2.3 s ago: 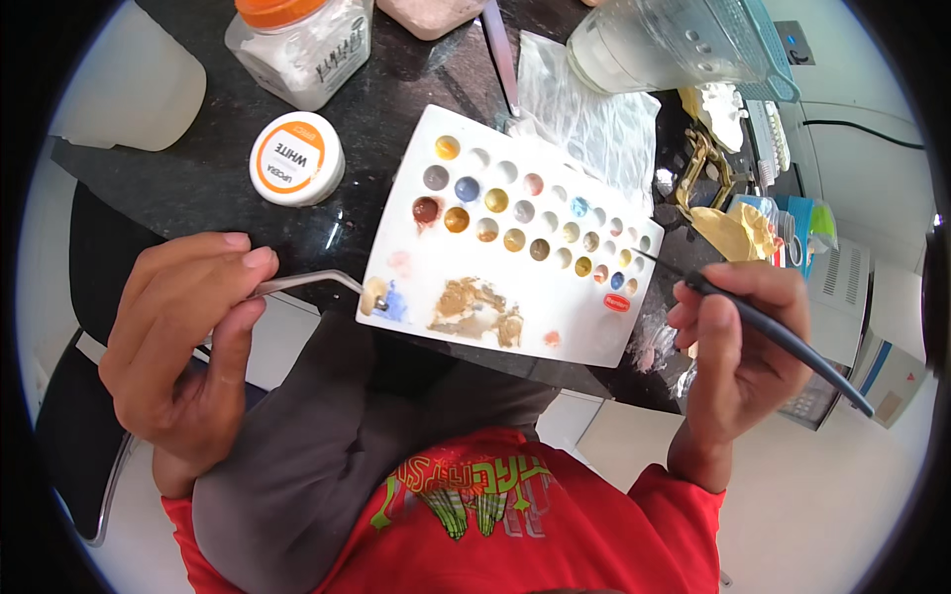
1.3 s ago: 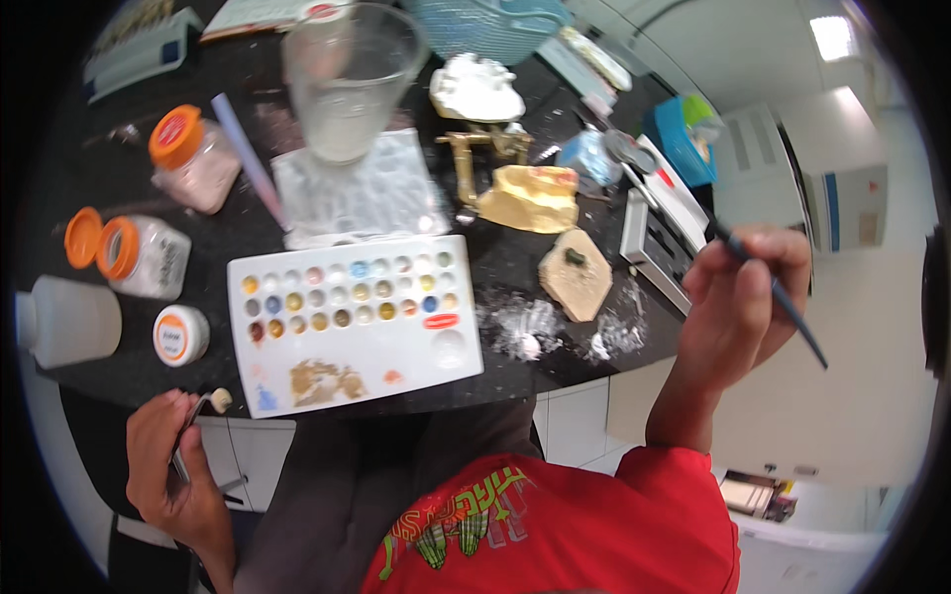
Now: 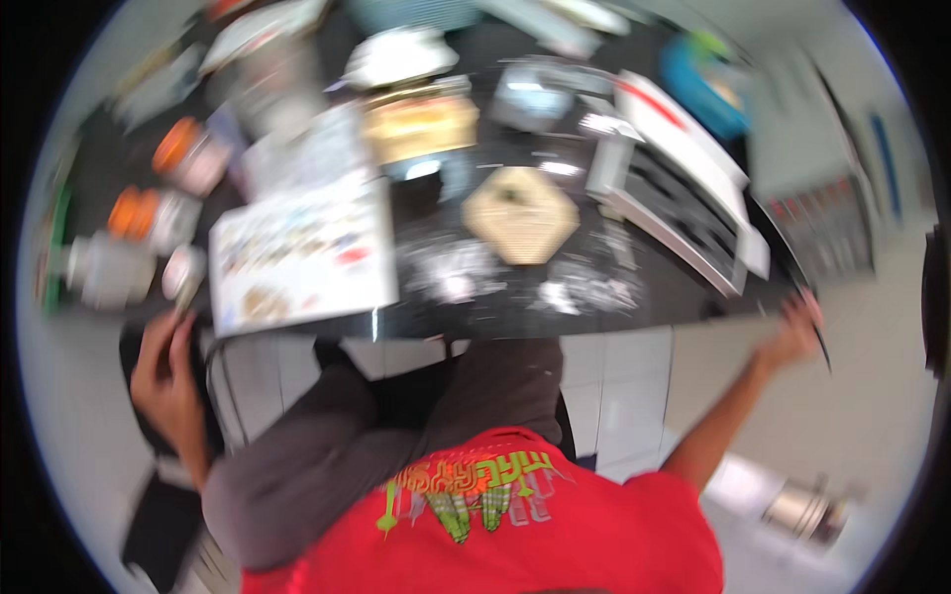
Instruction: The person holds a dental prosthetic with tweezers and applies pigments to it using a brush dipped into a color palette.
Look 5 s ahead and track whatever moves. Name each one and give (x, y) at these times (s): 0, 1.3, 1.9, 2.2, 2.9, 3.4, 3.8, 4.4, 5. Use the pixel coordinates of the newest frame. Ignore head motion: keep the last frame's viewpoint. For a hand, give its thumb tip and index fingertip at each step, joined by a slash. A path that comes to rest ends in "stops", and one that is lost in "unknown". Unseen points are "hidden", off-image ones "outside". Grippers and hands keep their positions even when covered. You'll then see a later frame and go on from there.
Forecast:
dark fine-tipped brush: (802, 291) (255, 181) (252, 187) (250, 190) (249, 194) (232, 199) (231, 336) (246, 355) (246, 349)
small ivory dental prosthetic: hidden (227, 315) (225, 310) (227, 309) (230, 308) (216, 309) (211, 306) stops
left hand: (164, 341)/(164, 325) (199, 348)/(180, 324) (200, 346)/(177, 323) unknown
right hand: (806, 286)/(800, 276) (245, 214)/(260, 198) (245, 224)/(251, 210) (246, 226)/(248, 213) (247, 227)/(246, 214) (225, 222)/(243, 198) (235, 365)/(231, 320) (255, 344)/(235, 325) (256, 338)/(235, 323)

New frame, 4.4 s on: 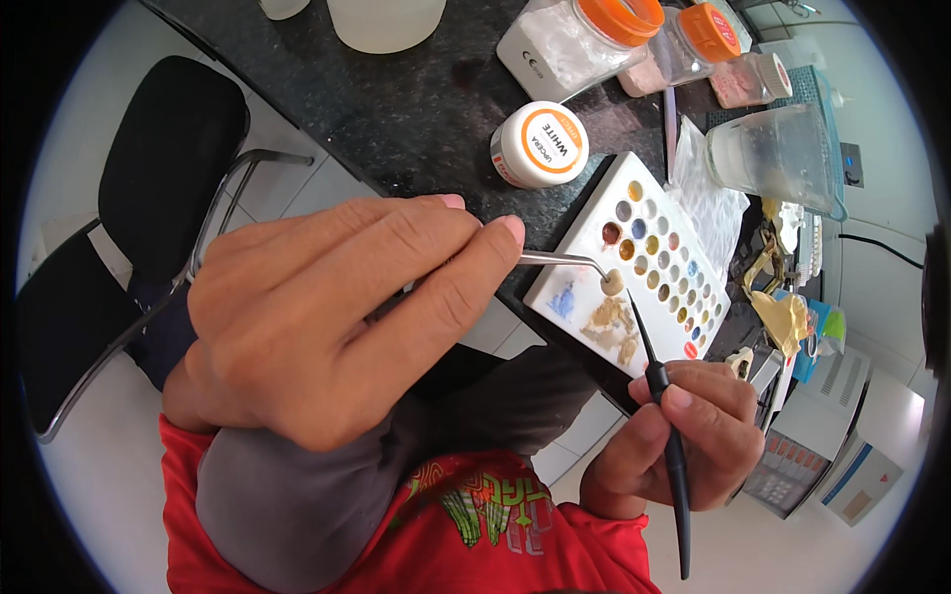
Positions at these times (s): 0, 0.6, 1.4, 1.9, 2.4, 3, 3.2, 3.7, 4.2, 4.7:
curved metal tweezers: (526, 257) (529, 255) (528, 254) (525, 255) (531, 250) (713, 327) (729, 357) (808, 333) (757, 215) (449, 207)
dark fine-tipped brush: (670, 431) (669, 422) (666, 423) (696, 436) (816, 344) (771, 404) (794, 420) (836, 433) (762, 439) (818, 309)
small ivory dental prosthetic: (612, 282) (614, 278) (615, 281) (613, 282) (647, 287) (829, 295) (830, 312) (884, 385) (853, 357) (655, 340)
left hand: (417, 255)/(484, 219) (441, 245)/(491, 215) (428, 253)/(491, 215) (425, 247)/(486, 213) (436, 252)/(490, 212) (695, 390)/(678, 288) (705, 394)/(700, 318) (670, 410)/(681, 309) (718, 189)/(740, 135) (385, 223)/(442, 140)
right hand: (634, 392)/(680, 386) (638, 385)/(679, 382) (627, 388)/(674, 386) (678, 430)/(727, 406) (806, 319)/(785, 281) (714, 349)/(718, 302) (768, 352)/(755, 330) (864, 361)/(858, 314) (750, 360)/(785, 286) (767, 268)/(752, 236)

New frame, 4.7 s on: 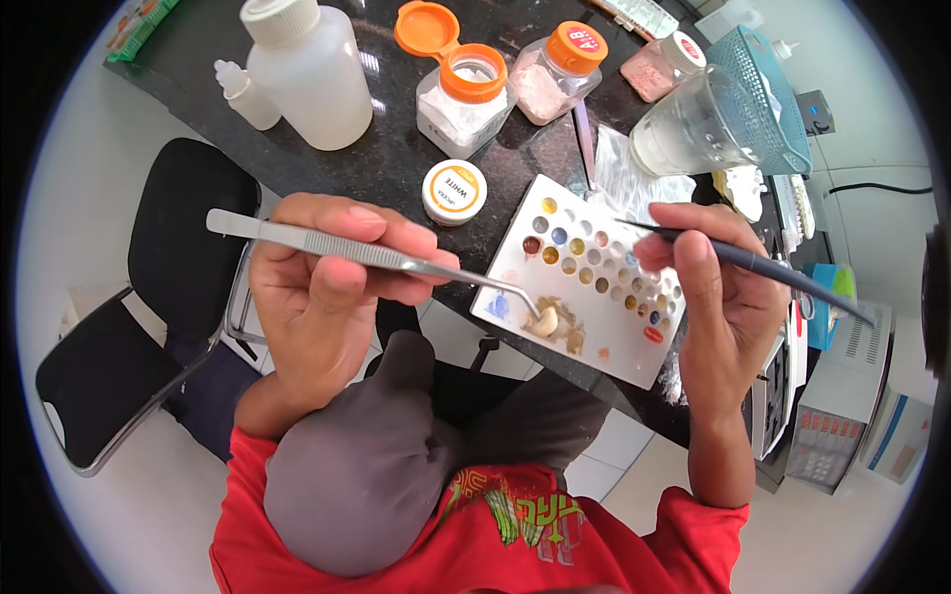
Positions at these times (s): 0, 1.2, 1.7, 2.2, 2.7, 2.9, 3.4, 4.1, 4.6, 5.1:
curved metal tweezers: (371, 255) (346, 277) (346, 267) (362, 267) (361, 267) (359, 265) (367, 267) stops
dark fine-tipped brush: (750, 261) (755, 359) (739, 343) (741, 311) (698, 255) (686, 240) (725, 249) (687, 245) (684, 247) hidden
small ivory dental prosthetic: (545, 321) (439, 336) (442, 321) (483, 317) (495, 315) (498, 314) (505, 314) stops
left hand: (330, 271)/(367, 214) (288, 274)/(301, 229) (288, 274)/(301, 221) (302, 269)/(320, 221) (317, 274)/(329, 226) (325, 275)/(333, 226) (327, 274)/(338, 221) (313, 281)/(325, 227) stops
right hand: (675, 238)/(665, 213) (725, 343)/(733, 328) (693, 321)/(704, 310) (697, 290)/(707, 262) (659, 212)/(660, 186) (647, 203)/(648, 178) (681, 220)/(685, 186) (624, 240)/(629, 224) (619, 243)/(627, 228) unknown

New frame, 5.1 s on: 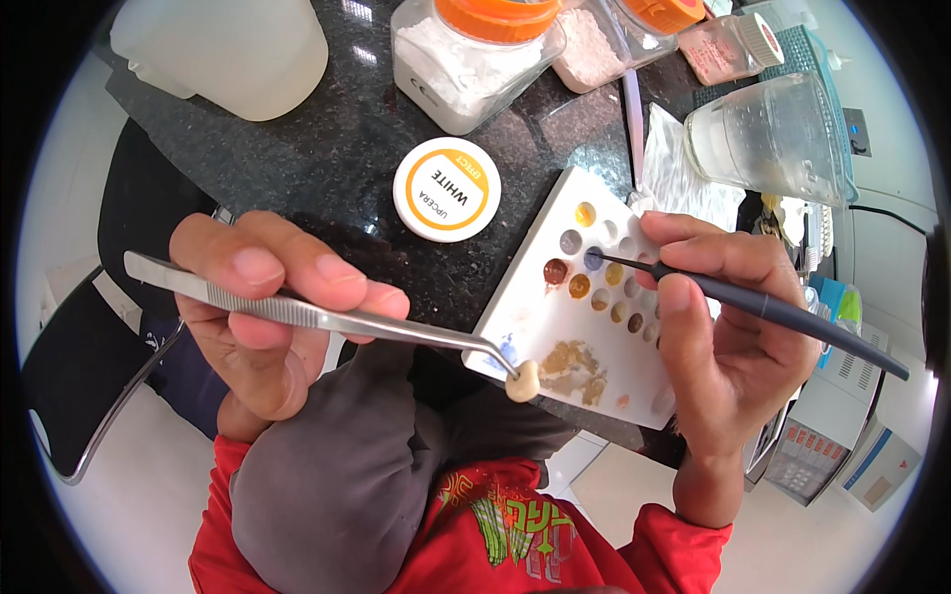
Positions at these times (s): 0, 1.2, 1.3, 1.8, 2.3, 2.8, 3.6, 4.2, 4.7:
curved metal tweezers: (315, 316) (294, 308) (297, 310) (294, 312) (285, 321) (289, 314) (287, 313) (286, 312) hidden
dark fine-tipped brush: hidden (667, 498) (663, 495) (644, 481) (636, 486) (642, 478) (636, 484) stops
small ivory dental prosthetic: (523, 382) (532, 347) (539, 344) (535, 343) (524, 358) (531, 353) (528, 355) (529, 357) hidden
left hand: (234, 335)/(247, 244) (285, 329)/(293, 255) (292, 330)/(299, 259) (307, 330)/(304, 259) (298, 344)/(304, 256) (304, 331)/(306, 264) stops

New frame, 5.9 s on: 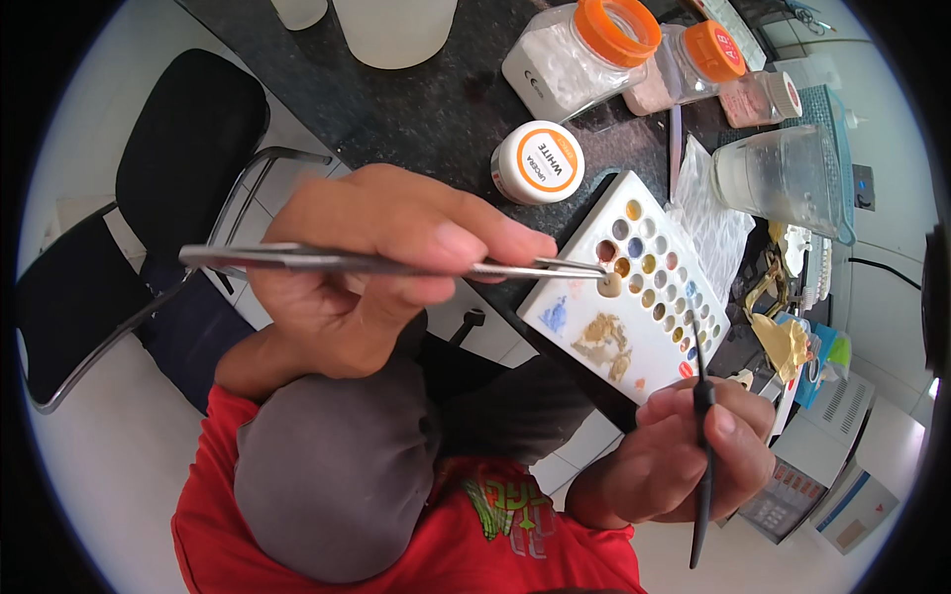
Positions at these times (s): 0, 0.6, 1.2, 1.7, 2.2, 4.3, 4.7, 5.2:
curved metal tweezers: (404, 266) (462, 288) (465, 288) (465, 288) (463, 285) (456, 271) stops
dark fine-tipped brush: (706, 431) (678, 429) (676, 421) (674, 421) (678, 423) (668, 437) stops
small ivory dental prosthetic: (609, 284) (638, 272) (637, 275) (637, 275) (637, 275) (647, 292) stops
left hand: (433, 291)/(451, 231) (506, 354)/(523, 320) (512, 353)/(518, 320) (506, 358)/(521, 320) (503, 361)/(519, 317) (486, 345)/(504, 220) (494, 349)/(512, 224) (488, 348)/(517, 225)
right hand: (674, 442)/(726, 412) (642, 420)/(693, 412) (643, 409)/(691, 401) (643, 408)/(691, 400) (647, 409)/(691, 400) (638, 421)/(684, 415) stops

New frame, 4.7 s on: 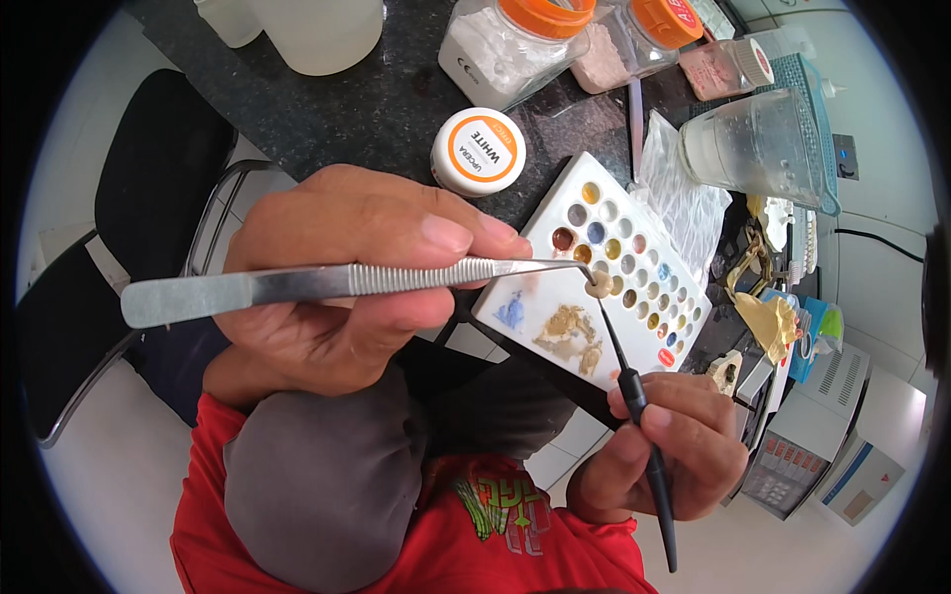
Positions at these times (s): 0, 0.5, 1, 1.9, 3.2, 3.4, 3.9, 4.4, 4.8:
curved metal tweezers: (386, 278) (384, 280) (373, 256) (380, 206) (383, 241) (380, 239) (374, 235) (358, 184) (382, 151)
dark fine-tipped brush: (646, 431) (648, 428) (758, 420) (753, 273) (731, 296) (730, 296) (763, 322) (661, 446) (621, 447)
small ivory dental prosthetic: (599, 284) (595, 283) (607, 276) (587, 231) (579, 260) (581, 265) (584, 280) (523, 349) (515, 332)
left hand: (428, 352)/(437, 220) (422, 351)/(441, 220) (394, 296)/(408, 202) (318, 226)/(330, 151) (362, 251)/(337, 180) unknown
right hand: (607, 415)/(655, 406) (611, 415)/(656, 409) (746, 436)/(772, 386) (713, 243)/(711, 239) (679, 266)/(685, 255) (678, 267)/(681, 255) (728, 308)/(735, 276) (635, 467)/(673, 443) (593, 471)/(635, 450)

